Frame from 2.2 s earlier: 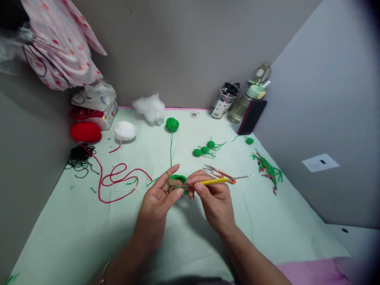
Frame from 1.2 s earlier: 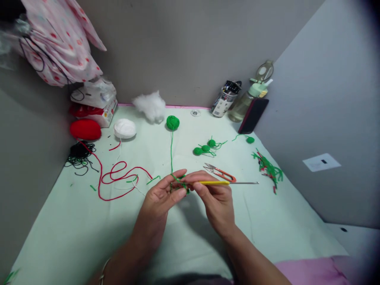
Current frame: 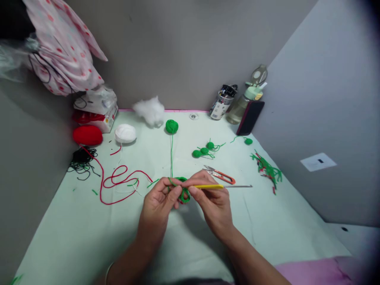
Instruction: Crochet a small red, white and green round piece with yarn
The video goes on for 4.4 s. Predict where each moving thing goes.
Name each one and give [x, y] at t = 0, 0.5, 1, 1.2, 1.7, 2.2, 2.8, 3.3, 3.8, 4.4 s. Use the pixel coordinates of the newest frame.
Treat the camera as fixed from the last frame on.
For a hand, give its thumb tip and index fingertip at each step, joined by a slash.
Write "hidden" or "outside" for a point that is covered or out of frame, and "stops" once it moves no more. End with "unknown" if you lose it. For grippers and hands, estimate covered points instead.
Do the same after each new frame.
yellow-handled crochet hook: [211, 187] [132, 155] [58, 151] [57, 154] [7, 134] outside outside [40, 109] [197, 151] [214, 137]
red, white and green crochet round: [185, 195] [126, 185] [75, 191] [76, 193] [57, 180] [7, 151] [33, 151] [67, 150] [154, 163] [178, 164]
orange thread snips: [220, 176] [211, 171] [182, 175] [167, 185] [151, 180] [158, 173] [158, 169] [158, 161] [171, 158] [186, 155]
loose green yarn bundle: [179, 183] [179, 183] [142, 187] [147, 177] stops
left hand: [186, 185]/[184, 186] [143, 173]/[130, 163] [116, 178]/[85, 159] [116, 178]/[85, 161] [104, 154]/[65, 141] [58, 119]/[25, 109] [82, 139]/[44, 114] [104, 136]/[72, 120] [160, 133]/[162, 148] [184, 160]/[188, 143]
right hand: [187, 187]/[180, 188] [220, 175]/[211, 167] [183, 175]/[174, 172] [155, 195]/[151, 182] [149, 184]/[143, 186] [149, 181]/[149, 177] [151, 176]/[156, 181] [157, 162]/[160, 172] [176, 149]/[161, 143] [195, 129]/[188, 130]

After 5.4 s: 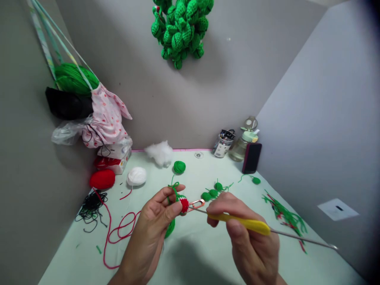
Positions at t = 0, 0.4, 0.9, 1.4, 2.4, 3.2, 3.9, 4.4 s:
yellow-handled crochet hook: [243, 223] [238, 235] [261, 248] [248, 271] [258, 249] outside [270, 250] [258, 218]
red, white and green crochet round: [182, 204] [194, 214] [213, 217] [204, 219] [209, 216] [211, 222] [213, 226] [212, 236]
left hand: [186, 197]/[182, 185] [199, 210]/[196, 202] [202, 208]/[202, 213] [198, 205]/[197, 203] [200, 208]/[201, 214] [209, 216]/[198, 191] [219, 228]/[197, 186] [216, 235]/[219, 236]
right hand: [230, 219]/[208, 213] [209, 223]/[201, 219] [229, 226]/[220, 220] [218, 237]/[206, 232] [228, 232]/[218, 229] [221, 251]/[214, 238] [240, 237]/[229, 230] [251, 214]/[239, 225]

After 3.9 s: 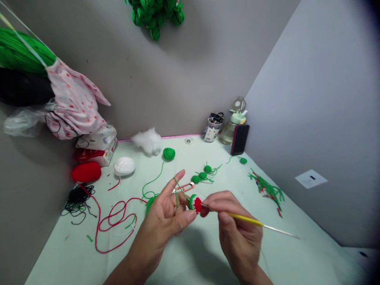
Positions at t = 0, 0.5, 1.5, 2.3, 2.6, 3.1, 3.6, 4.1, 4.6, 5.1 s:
yellow-handled crochet hook: [245, 219] [237, 192] [224, 199] [233, 209] [224, 201] [220, 201] [216, 203] [223, 202] [222, 206] [217, 207]
red, white and green crochet round: [196, 204] [194, 213] [195, 200] [200, 209] [197, 210] [197, 211] [198, 219] [196, 207] [193, 203] [190, 204]
left hand: [199, 206]/[182, 170] [197, 212]/[200, 212] [199, 200]/[195, 203] [198, 201]/[197, 200] [197, 201]/[194, 206] [182, 197]/[182, 202] [169, 197]/[170, 198] [191, 210]/[182, 206] [189, 204]/[189, 204] [183, 202]/[190, 196]
right hand: [219, 211]/[208, 206] [230, 189]/[219, 201] [202, 199]/[200, 195] [203, 200]/[204, 198] [201, 199]/[202, 197] [198, 205]/[204, 203] [198, 209]/[203, 210] [197, 197]/[198, 196] [194, 197]/[195, 197] [193, 201]/[192, 198]

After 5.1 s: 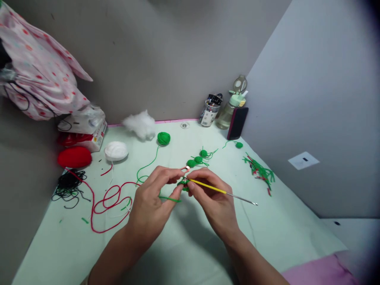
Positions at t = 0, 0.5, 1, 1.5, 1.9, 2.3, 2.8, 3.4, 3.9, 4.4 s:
yellow-handled crochet hook: [212, 188] [215, 192] [214, 197] [209, 201] [216, 203] [215, 198] [222, 201] [219, 203] [214, 209] [207, 238]
red, white and green crochet round: [185, 185] [184, 187] [183, 188] [184, 186] [186, 185] [185, 184] [187, 195] [187, 188] [182, 185] [181, 180]
left hand: [178, 183]/[184, 178] [182, 182]/[182, 183] [181, 181]/[181, 183] [184, 184]/[183, 183] [183, 182]/[182, 182] [187, 184]/[177, 181] [167, 164]/[166, 195] [184, 188]/[190, 179] [189, 185]/[188, 168] [177, 183]/[177, 161]
right hand: [187, 182]/[186, 179] [189, 185]/[187, 183] [187, 188]/[186, 186] [186, 188]/[185, 185] [189, 187]/[189, 188] [189, 186]/[191, 186] [191, 194]/[197, 197] [189, 190]/[191, 195] [191, 192]/[184, 188] [190, 204]/[176, 198]

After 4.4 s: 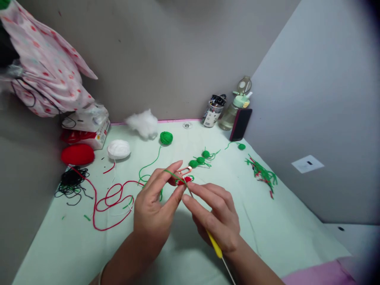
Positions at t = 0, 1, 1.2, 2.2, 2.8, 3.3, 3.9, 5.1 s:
yellow-handled crochet hook: [213, 240] [238, 220] [236, 214] [208, 241] [226, 234] [219, 241] [232, 194] [232, 218]
red, white and green crochet round: [185, 180] [190, 187] [190, 187] [182, 179] [182, 182] [184, 182] [184, 189] [179, 184]
left hand: [181, 184]/[182, 162] [179, 183]/[198, 175] [180, 183]/[198, 174] [182, 180]/[180, 162] [184, 181]/[184, 163] [187, 181]/[185, 163] [189, 190]/[186, 166] [184, 184]/[184, 165]
right hand: [194, 205]/[181, 199] [207, 199]/[193, 196] [205, 195]/[193, 193] [189, 205]/[176, 198] [197, 201]/[183, 200] [195, 204]/[180, 200] [203, 192]/[193, 196] [199, 195]/[185, 192]

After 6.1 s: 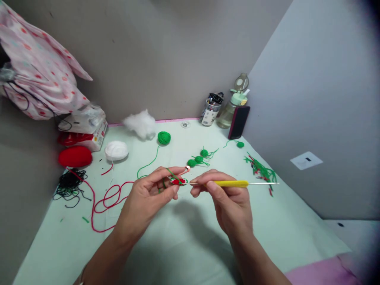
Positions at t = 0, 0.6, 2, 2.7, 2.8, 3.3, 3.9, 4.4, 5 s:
yellow-handled crochet hook: [232, 184] [230, 184] [234, 177] [236, 176] [230, 176] [202, 222] [220, 204] [236, 182] [216, 211]
red, white and green crochet round: [178, 181] [184, 188] [185, 191] [185, 192] [188, 193] [180, 187] [188, 193] [184, 197] [186, 194]
left hand: [180, 185]/[185, 169] [184, 185]/[185, 170] [187, 183]/[190, 170] [186, 185]/[193, 174] [190, 186]/[194, 172] [188, 180]/[187, 167] [192, 183]/[182, 161] [189, 184]/[188, 165] [191, 182]/[185, 165]
right hand: [207, 182]/[199, 182] [207, 180]/[200, 182] [215, 175]/[207, 178] [218, 173]/[210, 178] [211, 177]/[203, 182] [189, 195]/[177, 188] [194, 188]/[185, 182] [215, 177]/[206, 179] [193, 189]/[181, 184]

